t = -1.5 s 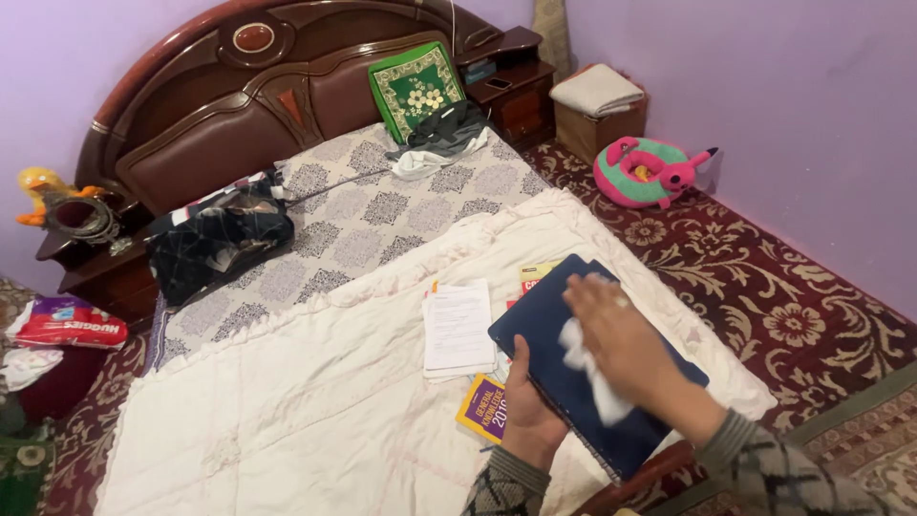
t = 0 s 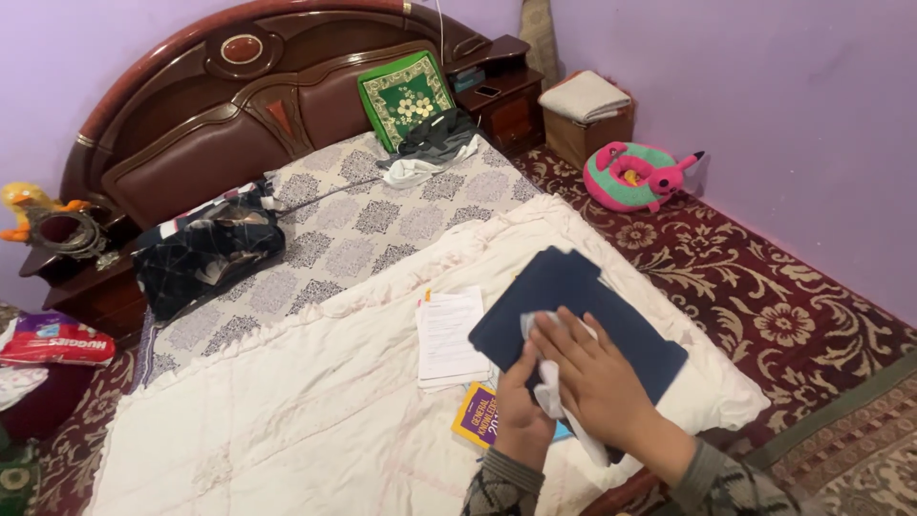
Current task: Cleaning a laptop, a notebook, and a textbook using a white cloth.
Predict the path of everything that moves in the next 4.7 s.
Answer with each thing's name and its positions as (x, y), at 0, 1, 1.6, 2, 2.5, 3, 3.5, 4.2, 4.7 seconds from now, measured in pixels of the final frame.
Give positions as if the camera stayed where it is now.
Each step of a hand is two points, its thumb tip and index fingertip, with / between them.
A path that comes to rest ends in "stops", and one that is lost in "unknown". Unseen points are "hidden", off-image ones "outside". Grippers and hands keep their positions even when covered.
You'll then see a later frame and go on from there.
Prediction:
dark blue spiral notebook: (580, 341) (541, 326) (550, 370) (541, 373) (543, 370) (545, 368) (546, 361) (548, 335) (572, 341)
white cloth: (553, 380) (581, 364) (537, 410) (526, 383) (526, 362) (562, 377) (524, 427) (583, 395) (638, 352)
left hand: (530, 344)/(537, 324) (535, 332)/(545, 327) (530, 314)/(570, 306) (509, 317)/(556, 306) (446, 414)/(490, 401) (529, 349)/(582, 330) (530, 347)/(578, 325) (538, 338)/(548, 330) (523, 334)/(520, 318)
right hand: (558, 371)/(537, 325) (599, 332)/(597, 311) (538, 381)/(535, 326) (526, 353)/(526, 300) (517, 338)/(518, 282) (554, 366)/(552, 315) (514, 420)/(495, 354) (549, 324)/(553, 293) (616, 302)/(601, 279)

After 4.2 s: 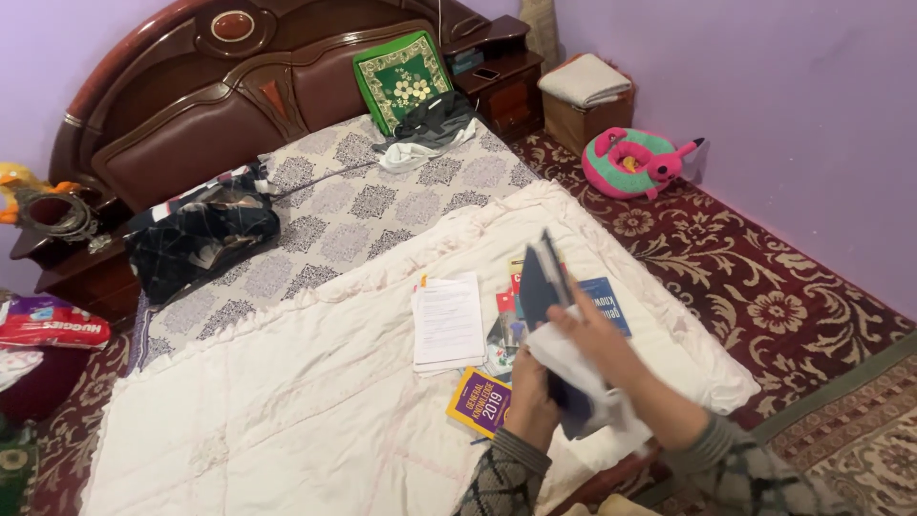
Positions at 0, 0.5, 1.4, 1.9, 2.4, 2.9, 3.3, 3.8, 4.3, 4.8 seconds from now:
dark blue spiral notebook: (552, 322) (577, 329) (606, 343) (603, 354) (589, 339) (575, 328) (568, 326) (556, 332) (570, 363) (545, 343)
white cloth: (587, 384) (644, 342) (620, 344) (601, 339) (636, 374) (610, 361) (572, 386) (558, 393) (681, 362) (698, 469)
left hand: (541, 326)/(551, 318) (527, 321)/(524, 305) (562, 338)/(548, 309) (567, 348)/(550, 310) (548, 344)/(537, 314) (535, 332)/(530, 310) (518, 331)/(517, 317) (516, 343)/(509, 328) (536, 357)/(528, 335) (517, 344)/(505, 322)
right hand: (555, 311)/(559, 280) (623, 291)/(608, 267) (548, 329)/(558, 271) (553, 293)/(550, 253) (544, 347)/(543, 303) (570, 389)/(566, 352) (566, 432)/(550, 393) (585, 424)/(568, 390) (698, 344)/(684, 333) (664, 406)/(662, 404)

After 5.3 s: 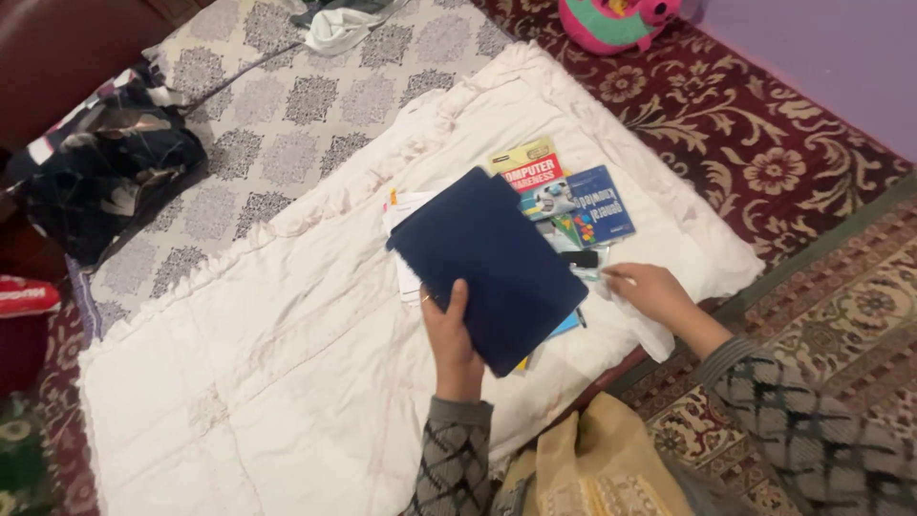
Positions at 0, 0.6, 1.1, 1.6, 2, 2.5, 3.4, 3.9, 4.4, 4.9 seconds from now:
dark blue spiral notebook: (489, 269) (494, 321) (492, 312) (524, 276) (525, 235) (562, 252) (544, 236) (586, 249) (535, 236) (593, 270)
white cloth: (648, 327) (595, 355) (587, 330) (565, 302) (559, 296) (523, 234) (568, 319) (545, 299) (553, 296) (539, 263)
black pen: hidden (572, 301) (555, 285) (523, 234) (504, 221) (502, 224) (512, 227) (525, 223) (514, 235) (524, 253)
left hand: (461, 279)/(444, 262) (472, 327)/(441, 300) (473, 323)/(478, 315) (505, 270)/(509, 261) (510, 238)/(513, 237) (520, 245)/(522, 231) (525, 241)/(521, 237) (543, 251)/(540, 235) (517, 239)/(513, 237) (554, 268)/(551, 254)
right hand: (606, 282)/(604, 272) (577, 318)/(587, 319) (559, 299)/(565, 295) (531, 262)/(541, 262) (523, 271)/(527, 240) (518, 194)/(516, 174) (552, 262)/(551, 247) (539, 276)/(542, 195) (597, 299)/(565, 265) (544, 245)/(528, 208)

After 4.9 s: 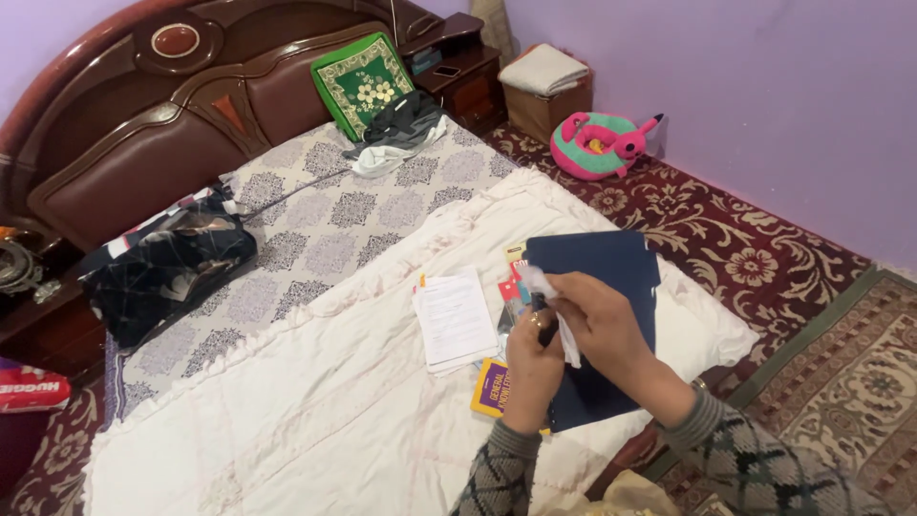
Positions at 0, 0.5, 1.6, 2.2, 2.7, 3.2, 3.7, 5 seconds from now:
dark blue spiral notebook: (595, 327) (595, 336) (564, 324) (586, 335) (601, 344) (590, 330) (594, 328) (618, 335)
white cloth: (556, 312) (563, 315) (622, 345) (696, 344) (698, 339) (661, 310) (611, 334) (646, 304)
black pen: (543, 315) (547, 315) (571, 319) (588, 317) (596, 322) (586, 307) (598, 296) (662, 270)
left hand: (565, 326)/(563, 316) (575, 334)/(568, 319) (545, 312)/(546, 312) (572, 325)/(567, 315) (576, 328)/(575, 325) (560, 321)/(559, 312) (565, 318)/(563, 309) (597, 318)/(596, 313)
right hand: (559, 300)/(547, 274) (559, 288)/(556, 277) (610, 341)/(603, 321) (636, 324)/(629, 313) (641, 323)/(636, 315) (636, 290)/(629, 274) (587, 318)/(585, 300) (664, 269)/(654, 272)

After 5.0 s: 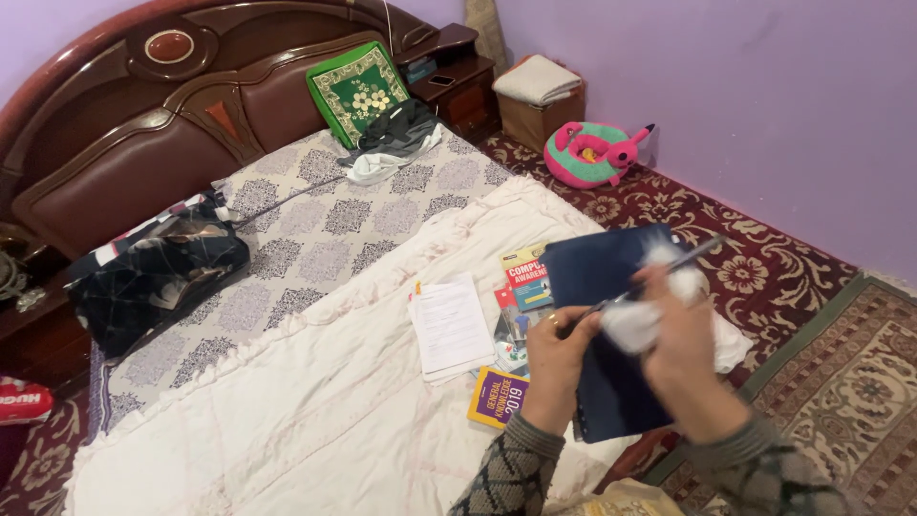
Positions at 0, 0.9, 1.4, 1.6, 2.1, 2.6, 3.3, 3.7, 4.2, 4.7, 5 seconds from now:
dark blue spiral notebook: (616, 335) (608, 328) (610, 325) (607, 326) (590, 319) (592, 325) (592, 317) (605, 344) (606, 344) (661, 353) (755, 383)
white cloth: (645, 305) (659, 296) (647, 302) (625, 316) (603, 316) (654, 290) (624, 311) (634, 309) (636, 315) (716, 367) (905, 424)
black pen: (661, 271) (668, 257) (656, 267) (627, 281) (600, 287) (606, 292) (600, 296) (603, 298) (603, 304) (655, 327) (746, 353)
left hand: (596, 319)/(595, 314) (570, 322)/(570, 313) (574, 323)/(572, 314) (576, 324)/(575, 314) (569, 315)/(565, 309) (573, 318)/(569, 311) (558, 311)/(557, 311) (568, 317)/(568, 314) (574, 321)/(573, 316) (621, 331)/(615, 322) (701, 343)/(691, 340)
right hand: (663, 270)/(653, 274) (661, 263)/(640, 263) (646, 275)/(628, 278) (615, 296)/(605, 292) (597, 287)/(588, 292) (648, 260)/(640, 261) (639, 275)/(630, 280) (644, 271)/(635, 277) (643, 277)/(636, 285) (716, 317)/(700, 316) (906, 384)/(880, 374)

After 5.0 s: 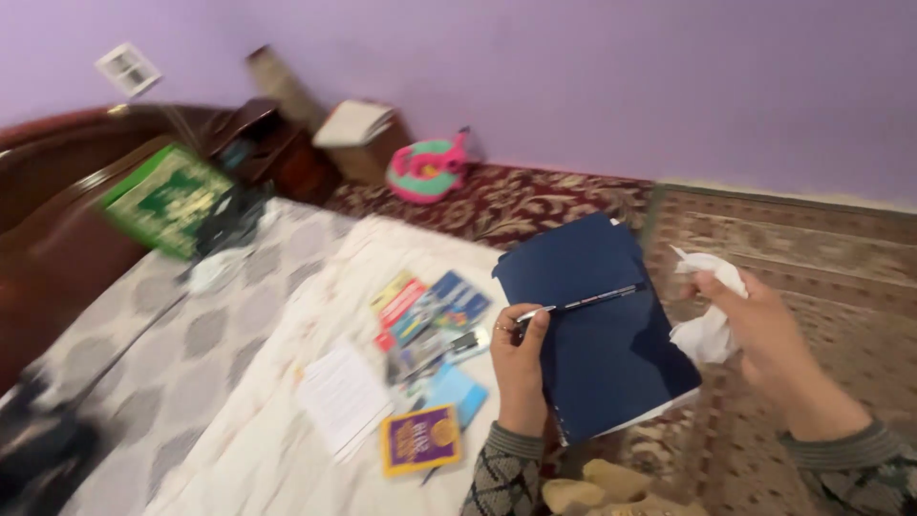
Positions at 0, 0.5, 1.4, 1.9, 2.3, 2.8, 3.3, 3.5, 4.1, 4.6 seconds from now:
dark blue spiral notebook: (596, 327) (882, 378) outside outside hidden hidden hidden hidden hidden hidden
white cloth: (708, 308) outside outside hidden hidden hidden hidden hidden hidden hidden
black pen: (580, 304) (905, 363) outside hidden hidden hidden hidden hidden hidden hidden
left hand: (545, 312)/(539, 311) (851, 334)/(832, 333) outside unknown
right hand: (695, 277)/(681, 275) outside outside outside unknown

